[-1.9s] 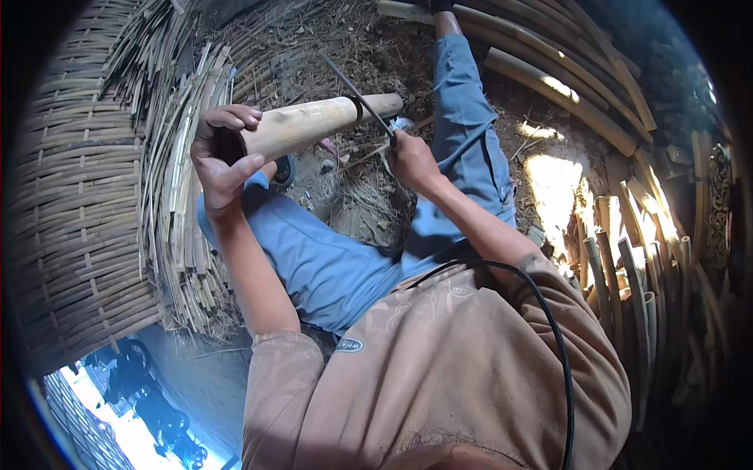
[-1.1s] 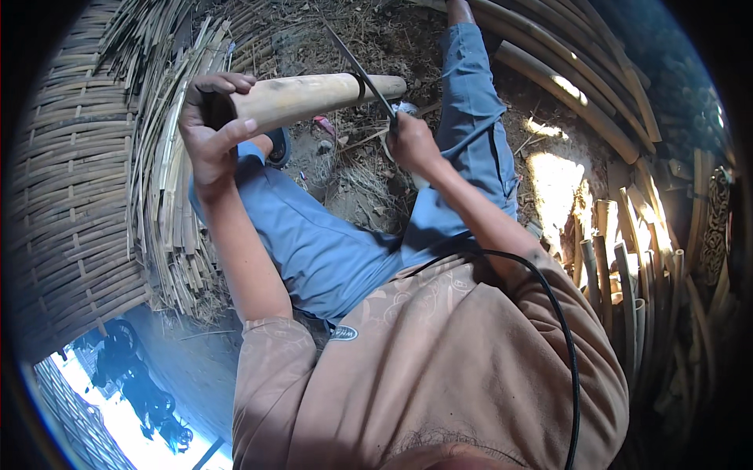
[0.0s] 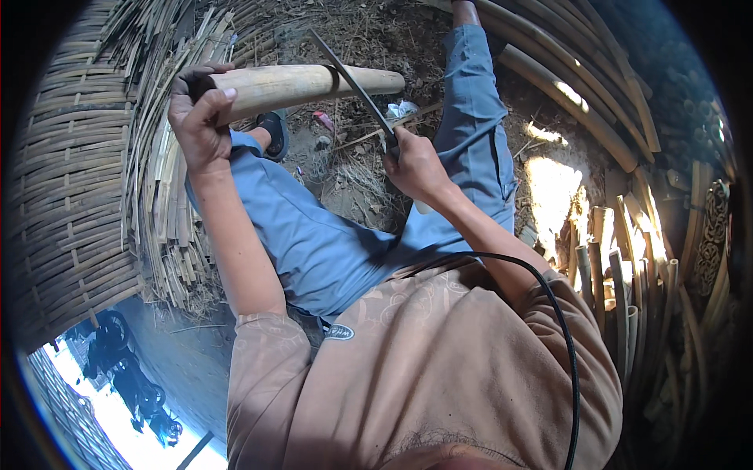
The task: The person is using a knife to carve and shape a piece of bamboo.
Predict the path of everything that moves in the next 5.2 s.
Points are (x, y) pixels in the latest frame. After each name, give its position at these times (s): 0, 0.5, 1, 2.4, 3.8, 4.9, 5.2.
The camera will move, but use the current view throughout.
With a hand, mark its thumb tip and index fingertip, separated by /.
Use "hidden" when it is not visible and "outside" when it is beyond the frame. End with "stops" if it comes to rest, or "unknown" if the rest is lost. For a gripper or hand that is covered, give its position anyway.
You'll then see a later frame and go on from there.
pale hollow bamboo tube: (292, 86) (323, 92) (319, 94) (307, 91) (297, 139) (287, 160) (289, 168)
long knife with pale handle: (366, 99) (391, 83) (397, 89) (372, 112) (397, 104) (331, 114) (383, 102)
left hand: (227, 97)/(212, 70) (272, 128)/(259, 75) (264, 119)/(254, 80) (231, 86)/(220, 83) (271, 155)/(258, 144) (279, 178)/(262, 160) (293, 192)/(273, 168)
right hand: (393, 154)/(397, 147) (404, 130)/(410, 125) (410, 124)/(414, 120) (385, 143)/(389, 137) (405, 143)/(405, 135) (371, 146)/(373, 142) (406, 128)/(406, 126)

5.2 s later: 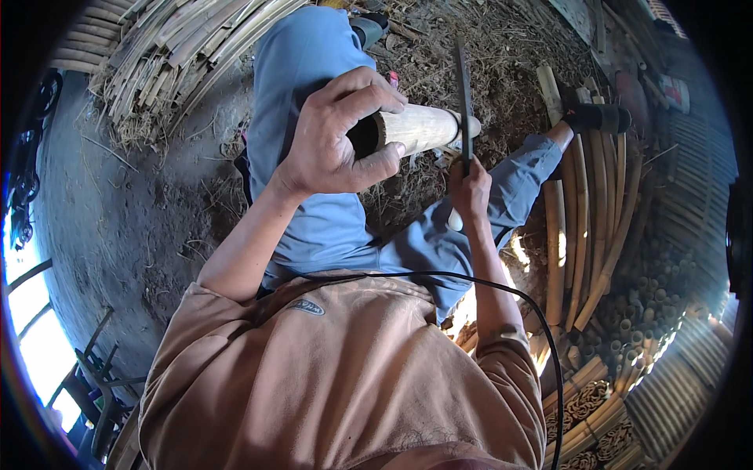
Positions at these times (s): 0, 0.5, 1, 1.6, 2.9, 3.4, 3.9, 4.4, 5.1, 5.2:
pale hollow bamboo tube: (418, 128) (419, 128) (427, 127) (416, 129) (429, 118) (436, 121) (432, 125) (430, 131) (436, 135) (429, 136)
long knife with pale handle: (466, 129) (471, 129) (475, 137) (462, 146) (455, 137) (454, 120) (448, 129) (450, 117) (470, 145) (462, 139)
left hand: (399, 150)/(400, 108) (406, 149)/(408, 110) (410, 147)/(409, 108) (405, 149)/(404, 108) (392, 149)/(390, 105) (396, 146)/(394, 106) (395, 154)/(392, 111) (390, 174)/(406, 136) (387, 176)/(409, 149) (382, 181)/(404, 154)
right hand: (461, 164)/(462, 161) (464, 164)/(465, 163) (472, 167)/(471, 172) (449, 196)/(452, 192) (451, 173)/(450, 177) (450, 176)/(450, 178) (438, 184)/(439, 189) (447, 182)/(448, 182) (458, 182)/(462, 184) (454, 192)/(454, 195)

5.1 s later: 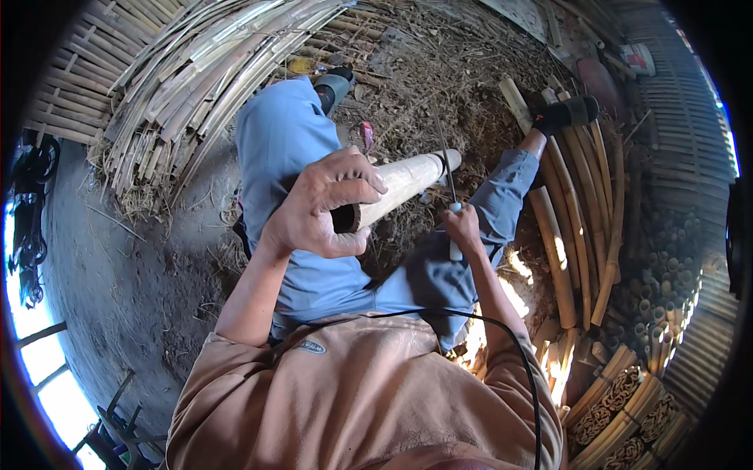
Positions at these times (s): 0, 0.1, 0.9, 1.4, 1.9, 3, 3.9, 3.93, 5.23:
pale hollow bamboo tube: (398, 182) (391, 185) (404, 182) (403, 181) (407, 188) (408, 191) (417, 200) (417, 201) (427, 206)
long knife with pale handle: (449, 176) (440, 173) (445, 180) (432, 162) (427, 169) (432, 158) (433, 183) (427, 179) (437, 184)
left hand: (362, 226)/(375, 200) (359, 231)/(372, 205) (360, 226)/(372, 198) (358, 230)/(369, 202) (363, 241)/(376, 215) (361, 248)/(378, 224) (371, 270)/(379, 255) (371, 272)/(380, 256) (393, 293)/(399, 283)
right hand: (444, 214)/(450, 215) (441, 225)/(442, 228) (443, 221)/(446, 224) (438, 214)/(440, 216) (435, 225)/(437, 223) (446, 208)/(448, 203) (450, 226)/(451, 221) (450, 228)/(452, 223) (454, 240)/(456, 234)

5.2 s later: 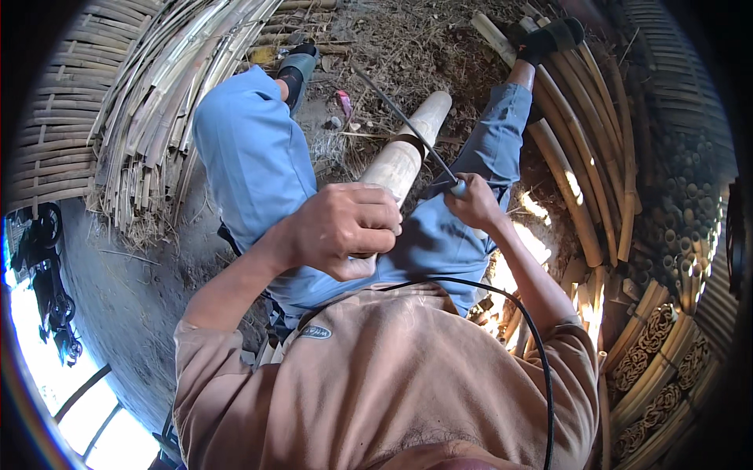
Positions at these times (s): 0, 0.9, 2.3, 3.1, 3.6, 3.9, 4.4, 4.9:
pale hollow bamboo tube: (398, 164) (352, 83) (350, 126) (346, 128) (342, 129) (357, 126) stops
long knife with pale handle: (421, 140) (445, 128) (448, 139) (443, 136) (437, 137) (451, 138) (447, 142) (445, 141)
left hand: (382, 263)/(385, 251) (380, 109)/(367, 75) (369, 154)/(369, 115) (362, 155)/(360, 116) (360, 156)/(358, 116) (371, 154)/(368, 114) stops
right hand: (452, 194)/(453, 188) (436, 183)/(440, 182) (434, 193)/(443, 186) (430, 190)/(434, 182) (428, 194)/(431, 186) (431, 197)/(438, 184) (429, 194)/(436, 182) (428, 188)/(447, 174)

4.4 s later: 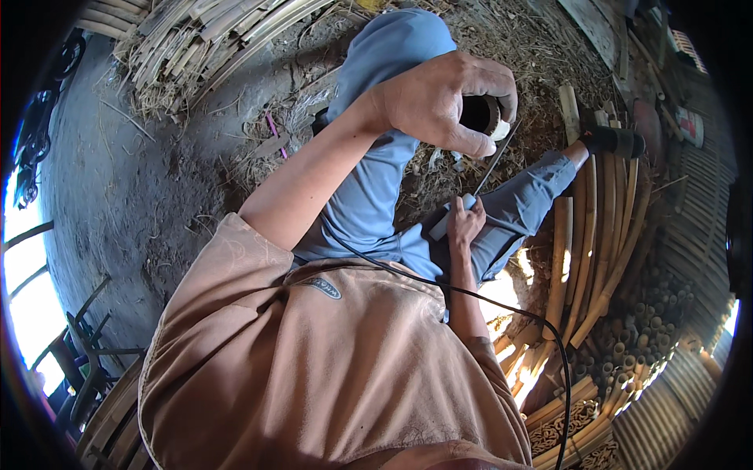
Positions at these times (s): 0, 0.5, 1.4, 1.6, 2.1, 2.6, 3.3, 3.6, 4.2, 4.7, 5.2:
pale hollow bamboo tube: (488, 119) (487, 117) (491, 115) (498, 116) (498, 119) (495, 126) (493, 126) (493, 135) (488, 154) (491, 152) (494, 123)
long knife with pale handle: (492, 168) (490, 166) (496, 157) (495, 148) (483, 140) (477, 141) (488, 123) (484, 126) (485, 145) (478, 129) (472, 118)
left hand: (489, 151)/(507, 117) (487, 146)/(505, 115) (489, 141)/(505, 109) (479, 135)/(497, 105) (446, 120)/(466, 93) (433, 137)/(458, 111) (432, 146)/(459, 123) (434, 158)/(461, 136) (423, 211)/(451, 195) (420, 212)/(449, 193) (448, 146)/(450, 111)
right hand: (452, 202)/(462, 196) (455, 197)/(475, 194) (458, 198)/(468, 189) (462, 192)/(464, 185) (459, 194)/(468, 184) (456, 196)/(461, 188) (467, 167)/(476, 163) (466, 170)/(475, 163) (492, 186)/(494, 182) (484, 185)/(487, 180) (462, 181)/(472, 169)

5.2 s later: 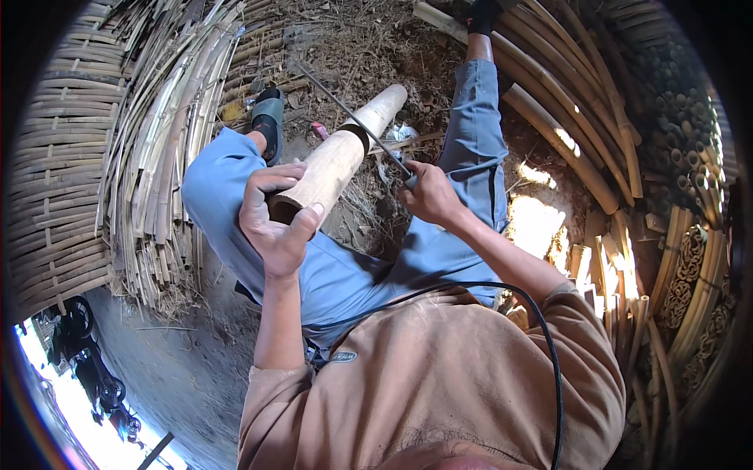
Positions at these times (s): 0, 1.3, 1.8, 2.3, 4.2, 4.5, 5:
pale hollow bamboo tube: (339, 155) (357, 130) (627, 89) hidden hidden hidden hidden
long knife with pale handle: (367, 132) (413, 139) (402, 134) (515, 139) (601, 307) (607, 321) (648, 227)
left hand: (324, 211)/(302, 187) (251, 190)/(247, 162) outside outside outside outside outside
right hand: (408, 185)/(409, 166) (402, 174)/(403, 179) (397, 174)/(401, 179) (493, 182)/(491, 181) (606, 292)/(602, 292) (608, 300)/(598, 293) (621, 253)/(623, 254)

